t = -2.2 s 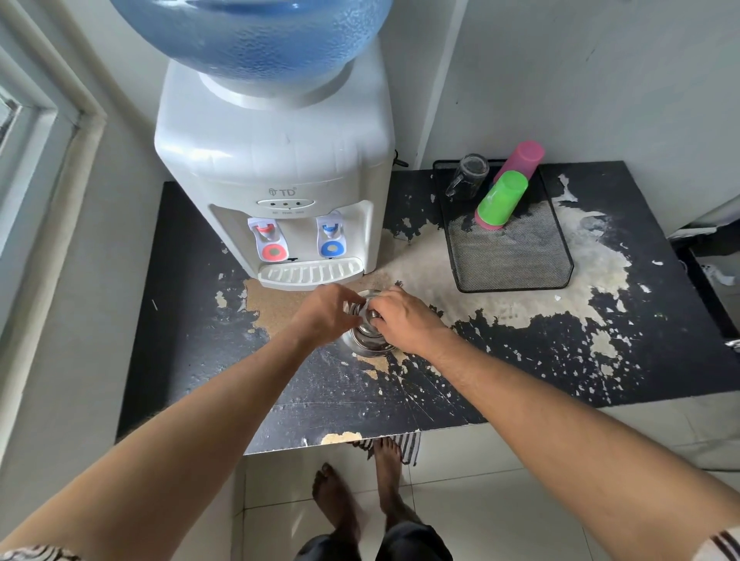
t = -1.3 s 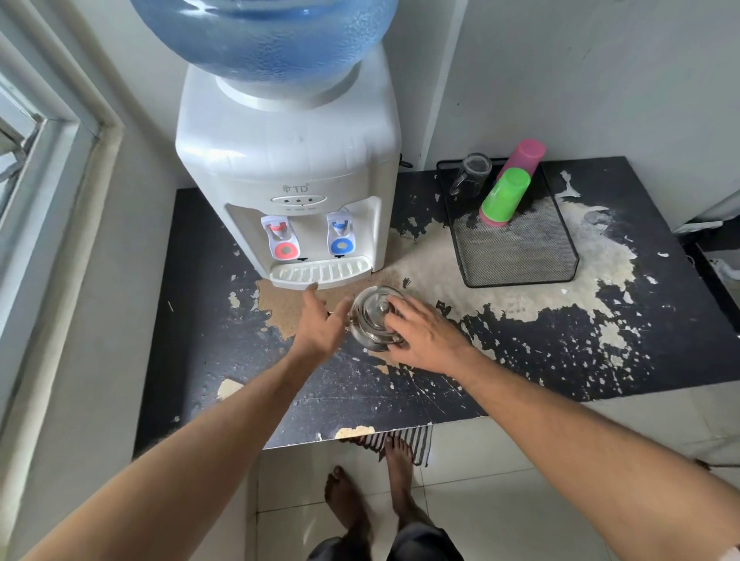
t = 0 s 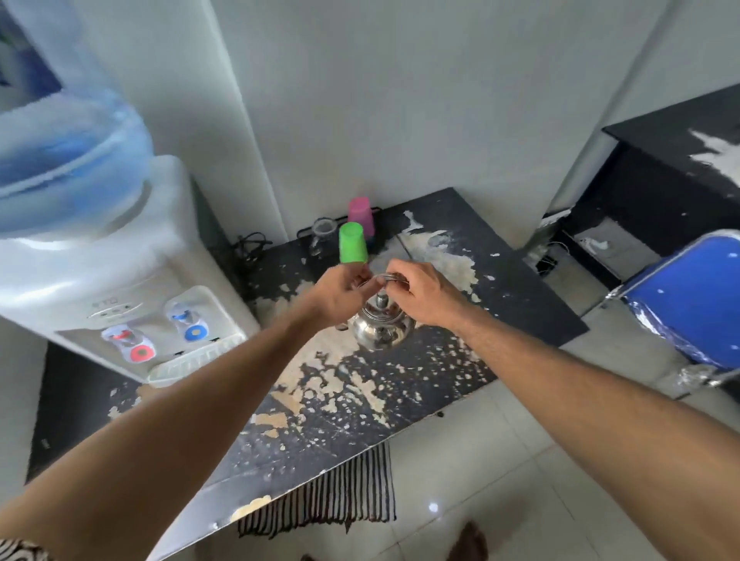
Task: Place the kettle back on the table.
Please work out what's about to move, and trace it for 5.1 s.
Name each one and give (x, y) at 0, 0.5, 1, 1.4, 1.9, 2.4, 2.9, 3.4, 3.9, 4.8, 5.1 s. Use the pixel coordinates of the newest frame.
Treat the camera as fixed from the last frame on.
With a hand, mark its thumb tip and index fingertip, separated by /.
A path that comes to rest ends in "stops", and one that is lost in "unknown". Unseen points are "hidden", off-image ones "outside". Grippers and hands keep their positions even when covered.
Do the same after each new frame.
small steel kettle: (383, 320) (593, 283) outside outside outside outside outside outside outside outside outside
round steel kettle lid: (382, 304) (605, 265) outside outside outside outside outside outside outside outside outside
left hand: (385, 278)/(375, 288) (630, 231)/(610, 246) outside outside outside outside outside outside outside outside outside
right hand: (388, 284)/(393, 286) (632, 241)/(636, 246) outside outside outside outside outside outside outside outside outside

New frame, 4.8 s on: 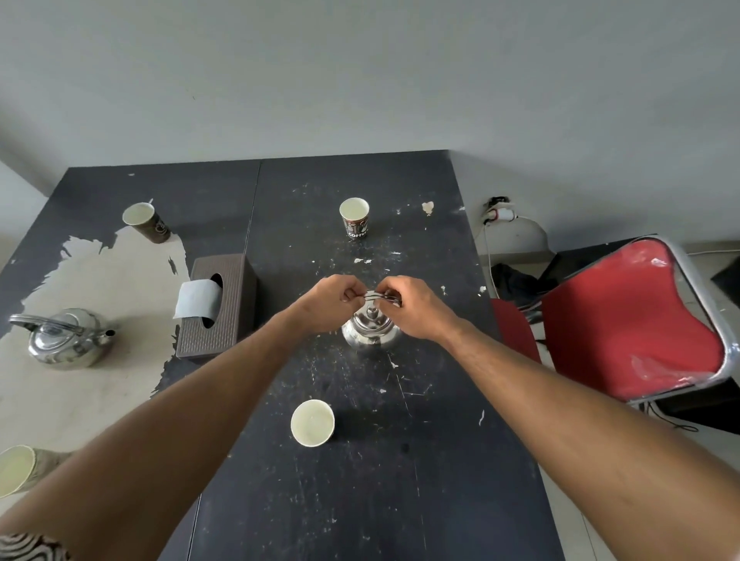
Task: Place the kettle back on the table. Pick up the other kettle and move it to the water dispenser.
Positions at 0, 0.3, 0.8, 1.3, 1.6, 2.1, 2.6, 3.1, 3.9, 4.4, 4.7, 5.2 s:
small steel kettle: (67, 339) (67, 339) (67, 339) (67, 339) (67, 339) (67, 339) (70, 343) outside outside outside outside outside
round steel kettle lid: (54, 333) (54, 333) (54, 333) (54, 333) (54, 333) (54, 333) (54, 333) outside outside outside outside outside
left hand: (361, 297)/(364, 298) (356, 303)/(361, 302) (345, 303)/(349, 286) (185, 341)/(191, 321) (47, 354)/(60, 330) outside (18, 326)/(28, 318) outside outside outside outside outside
right hand: (376, 301)/(378, 296) (374, 305)/(375, 297) (362, 300)/(364, 285) (200, 338)/(202, 322) (59, 357)/(78, 335) (20, 343)/(38, 321) (39, 327)/(54, 319) outside outside outside outside outside

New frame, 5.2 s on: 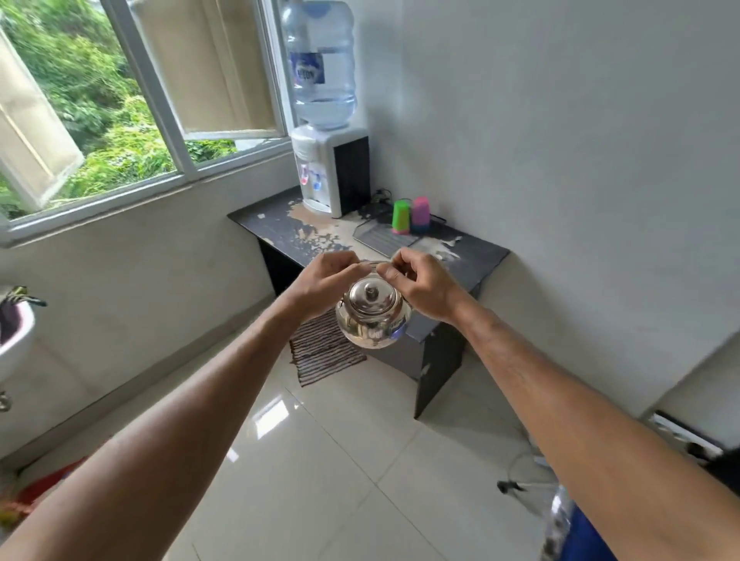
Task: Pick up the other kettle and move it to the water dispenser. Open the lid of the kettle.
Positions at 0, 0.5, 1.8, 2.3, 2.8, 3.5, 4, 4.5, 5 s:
small steel kettle: (372, 312) (305, 224) (291, 201) (295, 209) (300, 215) stops
round steel kettle lid: (371, 296) (303, 213) (293, 194) (295, 202) (299, 209) (298, 207) (298, 208) (300, 200) (321, 216)
left hand: (373, 265)/(359, 285) (301, 191)/(294, 207) (295, 183)/(293, 192) (296, 198)/(291, 202) (287, 213)/(303, 204) stops
right hand: (378, 264)/(393, 277) (306, 192)/(316, 203) (297, 186)/(301, 194) (301, 197)/(299, 203) (291, 216)/(302, 210) (297, 206)/(305, 208) (296, 205)/(311, 211) (306, 199)/(308, 206) (325, 220)/(328, 222)

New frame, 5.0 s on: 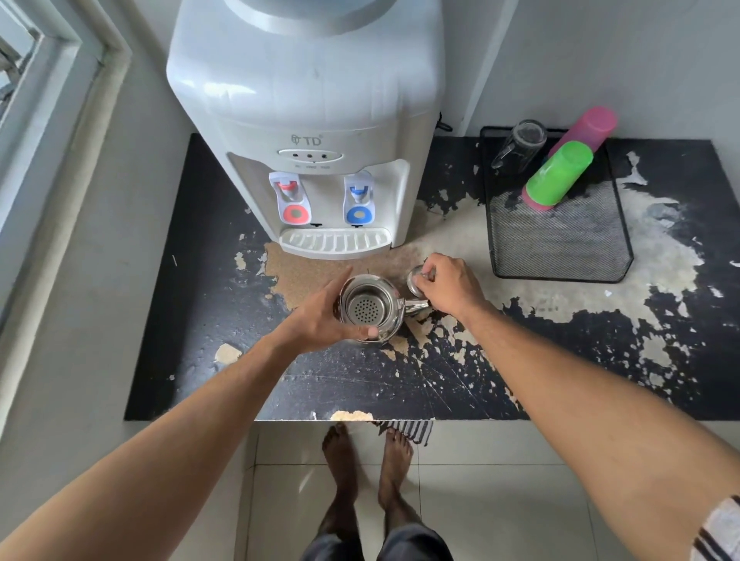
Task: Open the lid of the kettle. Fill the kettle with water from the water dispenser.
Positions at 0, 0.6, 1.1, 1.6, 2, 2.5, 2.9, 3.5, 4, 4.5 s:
small steel kettle: (370, 309) (367, 311) (361, 272) (358, 253) (357, 253) (361, 247) stops
blue dispenser tap lever: (358, 213) (358, 213) (358, 213) (358, 213) (358, 213) (379, 214) (382, 208) stops
left hand: (375, 335)/(349, 266) (357, 310)/(342, 312) (343, 255)/(347, 273) (339, 233)/(345, 248) stops
right hand: (417, 275)/(425, 275) (383, 291)/(390, 291) (380, 245)/(387, 260) (373, 227)/(391, 235) (375, 201)/(380, 207) (379, 192)/(388, 221) (382, 187)/(399, 212) stops

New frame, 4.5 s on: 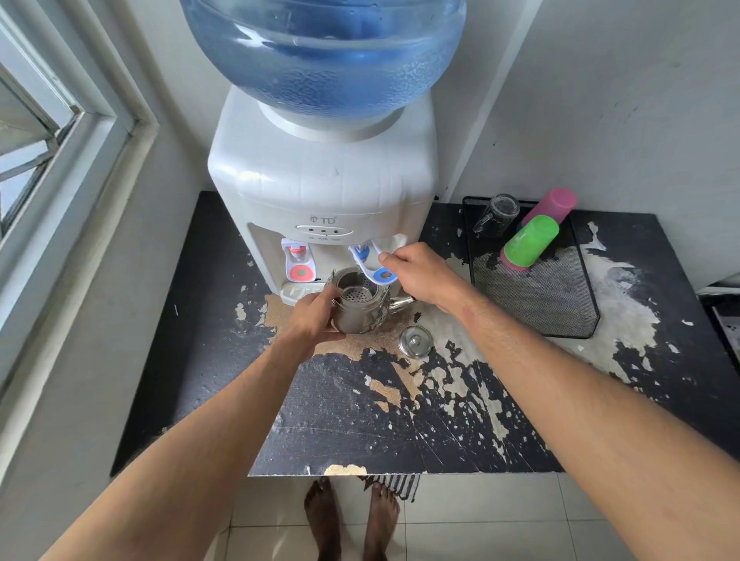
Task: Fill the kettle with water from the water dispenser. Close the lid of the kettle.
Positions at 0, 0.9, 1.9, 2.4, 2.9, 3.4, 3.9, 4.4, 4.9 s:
small steel kettle: (358, 302) (358, 302) (356, 308) (364, 344) (367, 355) (366, 356) (362, 367) (365, 363) (366, 359)
round steel kettle lid: (415, 341) (415, 341) (415, 341) (414, 342) (413, 342) (412, 331) (364, 348) stops
blue dispenser tap lever: (383, 273) (382, 272) (358, 273) stops
left hand: (340, 290)/(344, 303) (338, 291)/(344, 303) (336, 294)/(343, 304) (344, 339)/(347, 345) (345, 361)/(348, 359) (348, 356)/(341, 343) (349, 346)/(353, 327) (358, 368)/(363, 332) (357, 364)/(361, 328)
right hand: (382, 256)/(402, 278) (386, 254)/(403, 277) (375, 281)/(384, 283) (387, 317)/(386, 327) (423, 332)/(414, 328) (419, 336)/(418, 336) (374, 349)/(379, 355) (366, 354)/(367, 329) (379, 345)/(385, 329)

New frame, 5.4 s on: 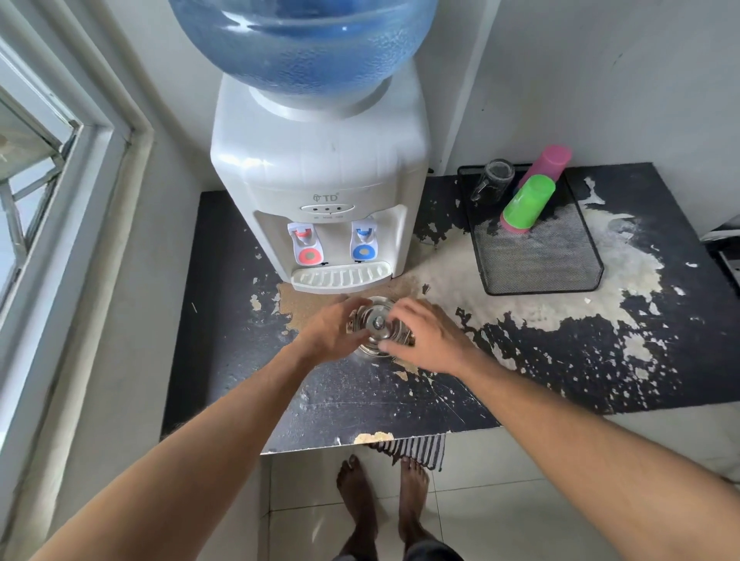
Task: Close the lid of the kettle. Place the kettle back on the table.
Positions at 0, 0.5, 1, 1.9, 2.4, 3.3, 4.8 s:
small steel kettle: (378, 330) (376, 332) (380, 331) (619, 319) outside outside outside
round steel kettle lid: (378, 323) (378, 324) (381, 322) (623, 301) outside outside outside
left hand: (372, 333)/(372, 303) (358, 301)/(363, 305) (372, 323)/(376, 312) (635, 271)/(613, 283) outside outside outside
right hand: (379, 347)/(389, 320) (393, 352)/(393, 325) (396, 318)/(396, 316) (654, 285)/(656, 291) outside outside outside

